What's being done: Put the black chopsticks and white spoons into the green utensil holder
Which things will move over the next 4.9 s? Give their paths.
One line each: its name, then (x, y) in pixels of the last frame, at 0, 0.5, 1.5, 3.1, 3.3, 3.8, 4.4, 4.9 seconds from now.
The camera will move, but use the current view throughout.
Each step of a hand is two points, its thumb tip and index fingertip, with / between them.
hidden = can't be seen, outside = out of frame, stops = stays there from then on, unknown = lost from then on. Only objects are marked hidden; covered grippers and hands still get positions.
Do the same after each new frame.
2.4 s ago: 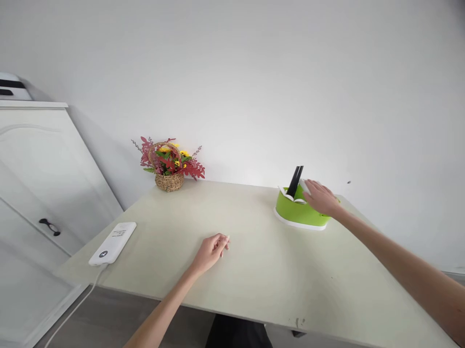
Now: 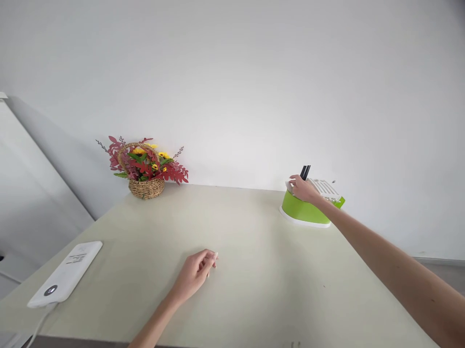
left hand: (216, 255)/(218, 265) (216, 255)/(218, 263) (208, 278)/(209, 286) (201, 271)/(203, 287) (202, 275)/(204, 289) (200, 278)/(204, 290) (200, 279)/(204, 292) (203, 277)/(206, 288)

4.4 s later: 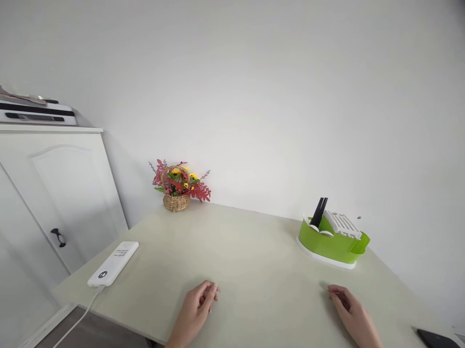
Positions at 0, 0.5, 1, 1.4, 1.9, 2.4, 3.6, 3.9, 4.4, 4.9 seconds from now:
green and white utensil holder: (332, 242) (332, 242) (334, 239) (314, 239) (269, 249) (268, 255) stops
bunch of black chopsticks: (318, 214) (318, 214) (318, 214) (318, 214) (318, 214) (318, 214) (173, 264) (175, 263) (170, 265) (170, 265)
bunch of white spoons: (315, 227) (315, 227) (315, 227) (315, 227) (315, 227) (315, 227) (315, 227) (315, 227) (315, 227) (247, 247)
left hand: (218, 285)/(219, 300) (219, 284)/(221, 297) (221, 284)/(221, 297) (221, 283)/(221, 296) (222, 285)/(221, 297) (241, 215)/(237, 213) (191, 221)/(189, 228) (190, 236)/(190, 239) (206, 228)/(205, 224) (245, 233)/(247, 235)
right hand: (332, 294)/(330, 290) (351, 263)/(367, 247) (348, 269)/(351, 249) (330, 272)/(330, 251) (289, 286)/(287, 258) (298, 303)/(296, 275) (304, 308)/(303, 295) stops

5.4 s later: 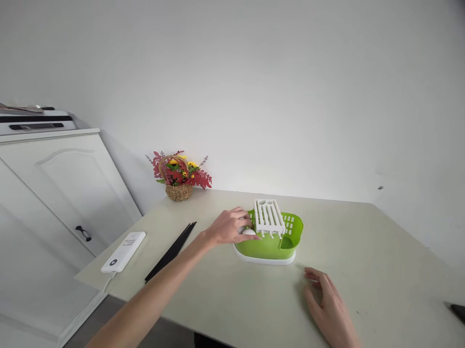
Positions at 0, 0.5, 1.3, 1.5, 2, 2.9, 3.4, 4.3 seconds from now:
bunch of white spoons: (246, 230) (243, 218) (237, 197) (208, 192) (199, 242) (209, 247) (210, 249) (196, 251)
left hand: (260, 241)/(253, 231) (251, 210)/(243, 215) (241, 178)/(234, 192) (205, 172)/(206, 186) (217, 224)/(204, 233) (216, 228)/(209, 238) (217, 231)/(212, 232) (215, 271)/(215, 253)
right hand: (305, 287)/(306, 274) (310, 287)/(307, 274) (311, 287)/(307, 275) (310, 288)/(308, 277) (308, 292)/(309, 279) (309, 293)/(311, 281) (310, 292)/(311, 281) (308, 279)/(311, 258)

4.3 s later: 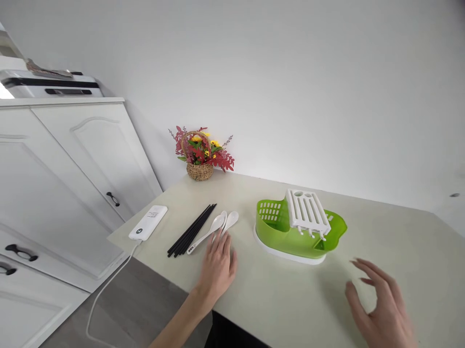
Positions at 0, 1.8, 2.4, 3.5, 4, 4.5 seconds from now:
left hand: (234, 253)/(235, 236) (215, 257)/(219, 259) (215, 273)/(215, 280) (214, 270)/(214, 276) (214, 269)/(210, 278) (190, 234)/(186, 226)
right hand: (346, 282)/(350, 261) (323, 312)/(335, 279) (322, 309)/(330, 278) unknown

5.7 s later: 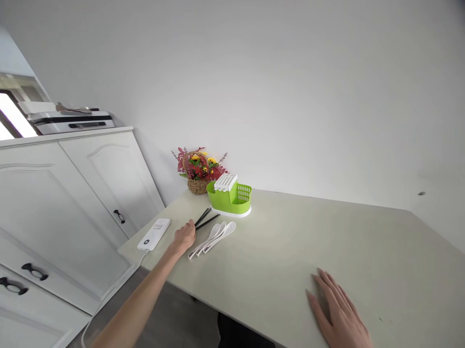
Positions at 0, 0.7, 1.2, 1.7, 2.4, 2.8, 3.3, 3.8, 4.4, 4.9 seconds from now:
bunch of black chopsticks: (198, 224) (225, 228) (275, 245) (277, 244) (269, 246) (266, 247) (265, 259) stops
bunch of white spoons: (214, 237) (214, 237) (214, 237) (214, 237) (214, 237) (214, 237) (214, 237) (220, 235) (227, 228) (300, 239)
left hand: (191, 234)/(194, 228) (240, 231)/(230, 245) (289, 261)/(284, 257) (285, 264)/(272, 270) (265, 267)/(265, 251) (269, 270)/(265, 247) (223, 249)/(222, 235) (220, 240)/(213, 241) (228, 238)/(225, 241) (302, 259)/(294, 263)
right hand: (311, 299)/(315, 274) (309, 292)/(308, 271) (264, 235)/(260, 237) (268, 232)/(273, 250) (262, 237)/(268, 235) (268, 237)/(270, 232) (304, 278)/(304, 266) (308, 285)/(308, 272) (304, 282)/(301, 276) (301, 225)/(301, 230)

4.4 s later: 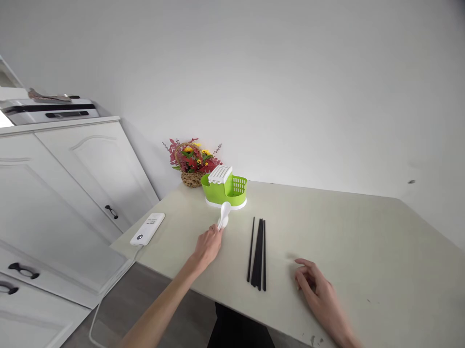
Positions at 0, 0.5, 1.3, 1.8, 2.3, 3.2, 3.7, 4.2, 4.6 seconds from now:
green and white utensil holder: (225, 189) (225, 189) (225, 189) (225, 189) (225, 189) (232, 189) (263, 190) (288, 198) (287, 197)
bunch of white spoons: (222, 221) (296, 230) (298, 245) (301, 246) (306, 252) (298, 257) stops
left hand: (222, 231)/(219, 234) (295, 249)/(288, 253) (298, 246)/(294, 251) (296, 256)/(296, 255) (303, 262)/(298, 259) (231, 182)/(227, 172) (272, 186)/(268, 176) (277, 196)/(277, 186) (259, 237)/(252, 236)
right hand: (297, 271)/(295, 265) (295, 216)/(295, 221) (304, 224)/(303, 231) (306, 230)/(304, 236) (317, 226)/(312, 229) (327, 227)/(323, 231) stops

